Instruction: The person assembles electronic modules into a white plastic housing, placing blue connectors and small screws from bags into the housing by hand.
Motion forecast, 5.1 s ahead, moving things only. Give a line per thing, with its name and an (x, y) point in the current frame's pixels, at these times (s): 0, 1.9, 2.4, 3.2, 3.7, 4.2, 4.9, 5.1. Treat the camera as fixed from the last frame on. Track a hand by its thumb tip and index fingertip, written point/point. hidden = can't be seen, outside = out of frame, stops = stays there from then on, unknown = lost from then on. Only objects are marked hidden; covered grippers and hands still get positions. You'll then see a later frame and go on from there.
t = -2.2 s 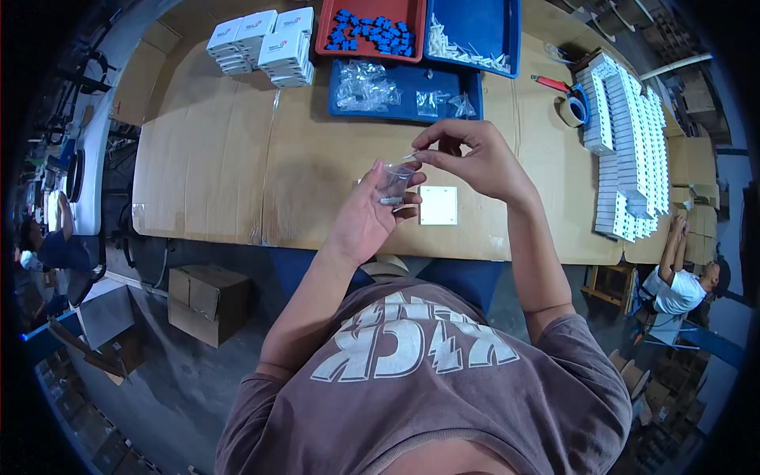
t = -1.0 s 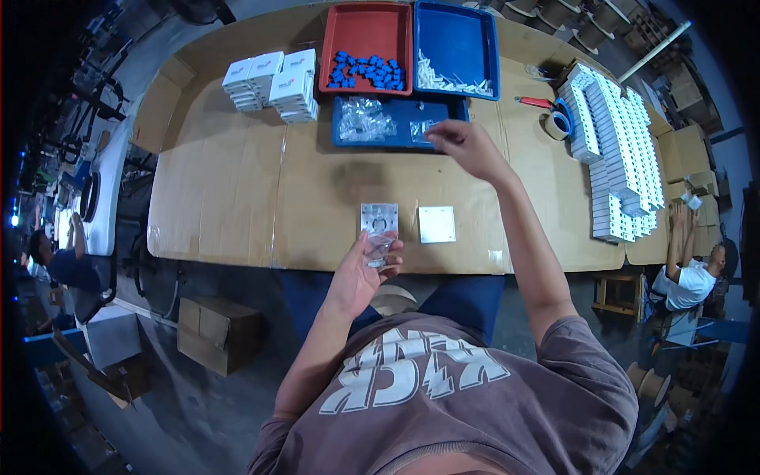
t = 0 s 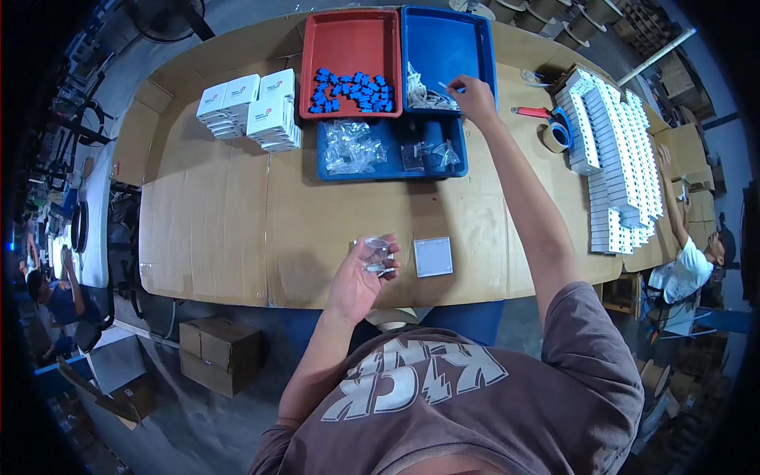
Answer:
small clear plastic bag of screws: (378, 256) (386, 275) (375, 253) (401, 295) (394, 298) (394, 241) (393, 217) (395, 224)
thin translucent sleeve: hidden (452, 91) (477, 86) (403, 283) hidden hidden hidden hidden
left hand: (357, 239)/(389, 238) (369, 261)/(400, 259) (351, 236)/(384, 230) (383, 274)/(413, 269) (375, 279)/(410, 285) (385, 240)/(401, 243) (383, 220)/(376, 216) (381, 222)/(375, 221)
right hand: (450, 90)/(451, 87) (457, 92)/(456, 90) (463, 88)/(465, 79) (413, 282)/(414, 270) (413, 306)/(411, 289) (407, 238)/(409, 230) (408, 217)/(410, 197) (409, 224)/(408, 212)

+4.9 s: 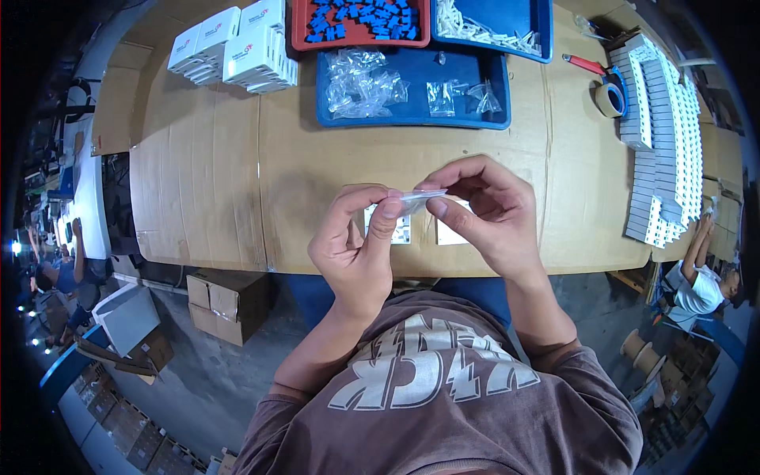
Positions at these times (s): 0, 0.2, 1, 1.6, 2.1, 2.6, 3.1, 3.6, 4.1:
small clear plastic bag of screws: (414, 201) (416, 212) (405, 253) (400, 292) (384, 295) (402, 277) (394, 228) (387, 217) (387, 223)
left hand: (400, 204)/(391, 196) (398, 209)/(389, 203) (409, 250)/(402, 240) (398, 288)/(390, 284) (348, 268)/(374, 258) (383, 271)/(385, 259) (385, 238)/(386, 218) (377, 222)/(374, 212) (384, 241)/(377, 222)
right hand: (436, 204)/(441, 174) (437, 215)/(435, 196) (430, 247)/(427, 238) (414, 292)/(410, 281) (411, 313)/(408, 306) (419, 287)/(414, 271) (412, 234)/(408, 217) (402, 219)/(401, 213) (405, 227)/(405, 222)

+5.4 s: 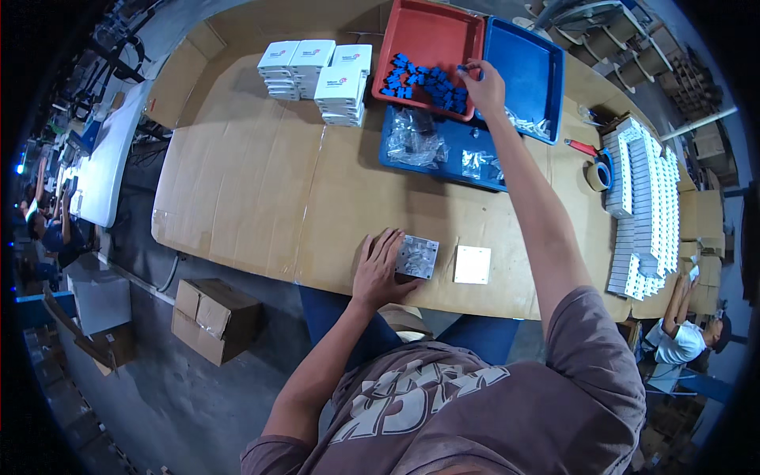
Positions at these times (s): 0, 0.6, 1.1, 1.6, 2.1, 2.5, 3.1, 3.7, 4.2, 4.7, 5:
small clear plastic bag of screws: (417, 256) (417, 256) (417, 256) hidden hidden hidden (413, 259) (420, 267) (427, 276) (434, 281) (440, 288)
white plastic housing base: (417, 256) (417, 256) (412, 257) (405, 258) (404, 258) (407, 255) (412, 262) (458, 281) (432, 282) (438, 288) (446, 297)
white square housing lid: (473, 265) (473, 265) (473, 265) (473, 265) (473, 265) (473, 265) (467, 264) (540, 271) (532, 284) (520, 285) (522, 287)
small blue connector: (462, 69) (478, 171) (414, 233) (405, 235) (405, 237) (405, 235) (400, 245) (428, 258) (457, 273) (459, 285) (466, 300)
left hand: (420, 281)/(401, 233) (416, 277)/(398, 233) (415, 278)/(399, 229) (415, 275)/(399, 228) (416, 276)/(399, 230) (414, 275)/(399, 229) (412, 273)/(398, 244) (420, 286)/(438, 244) (409, 251)/(450, 244) (402, 252)/(452, 252) (412, 252)/(462, 255)
right hand: (462, 73)/(468, 64) (489, 174)/(485, 164) (419, 240)/(417, 229) (414, 245)/(410, 235) (411, 249)/(410, 239) (411, 252)/(409, 241) (469, 268)/(482, 261) (551, 247)/(540, 234) (531, 264)/(525, 243) (550, 253)/(511, 229) (555, 253)/(516, 226)

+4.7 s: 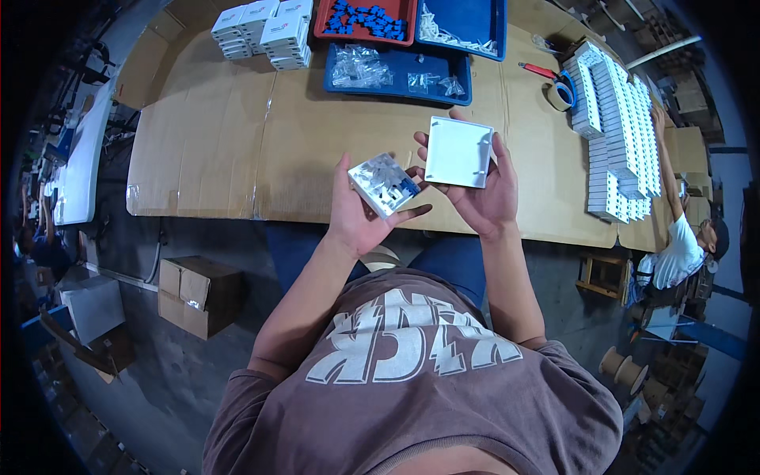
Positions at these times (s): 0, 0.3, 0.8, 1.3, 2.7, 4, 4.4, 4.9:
small clear plastic bag of screws: (381, 183) (388, 187) (383, 184) (391, 180) (400, 184) hidden hidden (398, 203)
white plastic housing base: (384, 185) (391, 191) (384, 189) (391, 185) (400, 188) (384, 203) (387, 208) (400, 207)
white square housing lid: (458, 152) (460, 149) (464, 153) (465, 145) (401, 162) (378, 191) (383, 195) (390, 188)
small blue connector: (410, 186) (417, 199) (407, 208) (417, 208) (425, 206) hidden hidden (421, 221)
left hand: (344, 156)/(398, 154) (353, 154)/(406, 153) (354, 151)/(411, 154) (348, 146)/(415, 153) (360, 155)/(406, 153) (352, 168)/(394, 165) (352, 173)/(399, 171) (363, 173)/(408, 172)
right hand: (498, 135)/(450, 116) (502, 131)/(453, 109) (524, 147)/(449, 112) (455, 186)/(469, 119) (428, 173)/(401, 149) (394, 206)/(373, 170) (397, 205)/(376, 175) (408, 193)/(387, 178)

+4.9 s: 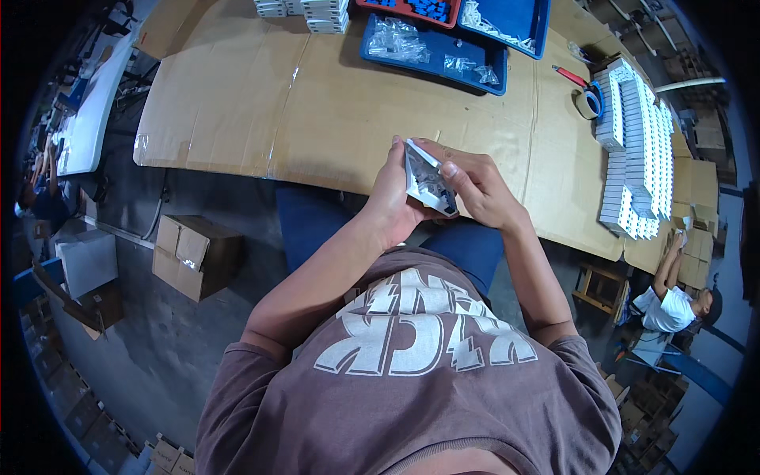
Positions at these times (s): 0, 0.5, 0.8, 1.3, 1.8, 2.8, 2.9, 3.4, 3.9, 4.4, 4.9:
white plastic housing base: (427, 182) (431, 174) (428, 171) (407, 183) (413, 157) (450, 178) (450, 177) (443, 176) (437, 173) (431, 140) (515, 176)
white square housing lid: (427, 158) (426, 148) (424, 147) (413, 171) (416, 151) (448, 194) (448, 193) (442, 189) (436, 185) (482, 177) (510, 172)
left hand: (396, 142)/(439, 149) (396, 139)/(441, 144) (393, 135)/(436, 139) (375, 132)/(418, 140) (404, 140)/(419, 122) (438, 202)/(437, 160) (438, 202)/(437, 160) (433, 195)/(431, 163) (425, 186)/(417, 156) (422, 157)/(424, 144) (454, 197)/(460, 173)
right hand: (444, 166)/(422, 149) (446, 155)/(423, 146) (441, 157)/(417, 143) (428, 193)/(406, 148) (424, 176)/(422, 152) (463, 207)/(466, 169) (462, 208)/(465, 170) (460, 200)/(461, 172) (452, 193)/(448, 170) (474, 169)/(481, 140) (499, 184)/(542, 163)

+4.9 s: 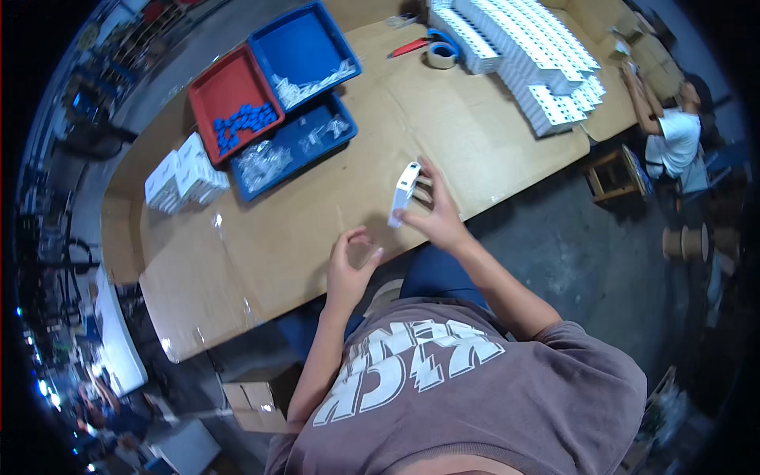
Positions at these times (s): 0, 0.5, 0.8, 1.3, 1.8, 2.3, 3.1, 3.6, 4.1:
white plastic housing base: (405, 194) (565, 98) (557, 86) (553, 86) hidden hidden hidden hidden hidden
left hand: (374, 251)/(362, 232) (353, 254)/(362, 241) (360, 251)/(354, 239) (364, 249)/(352, 236) (359, 245)/(347, 233) (245, 256)/(233, 255) (267, 259)/(246, 257) stops
right hand: (396, 214)/(421, 159) (544, 98)/(580, 92) (536, 87)/(571, 81) (534, 85)/(550, 83) (531, 111)/(540, 103) (321, 106)/(317, 99) (188, 156)/(189, 149) (190, 166)/(188, 156) (192, 158)/(187, 152)

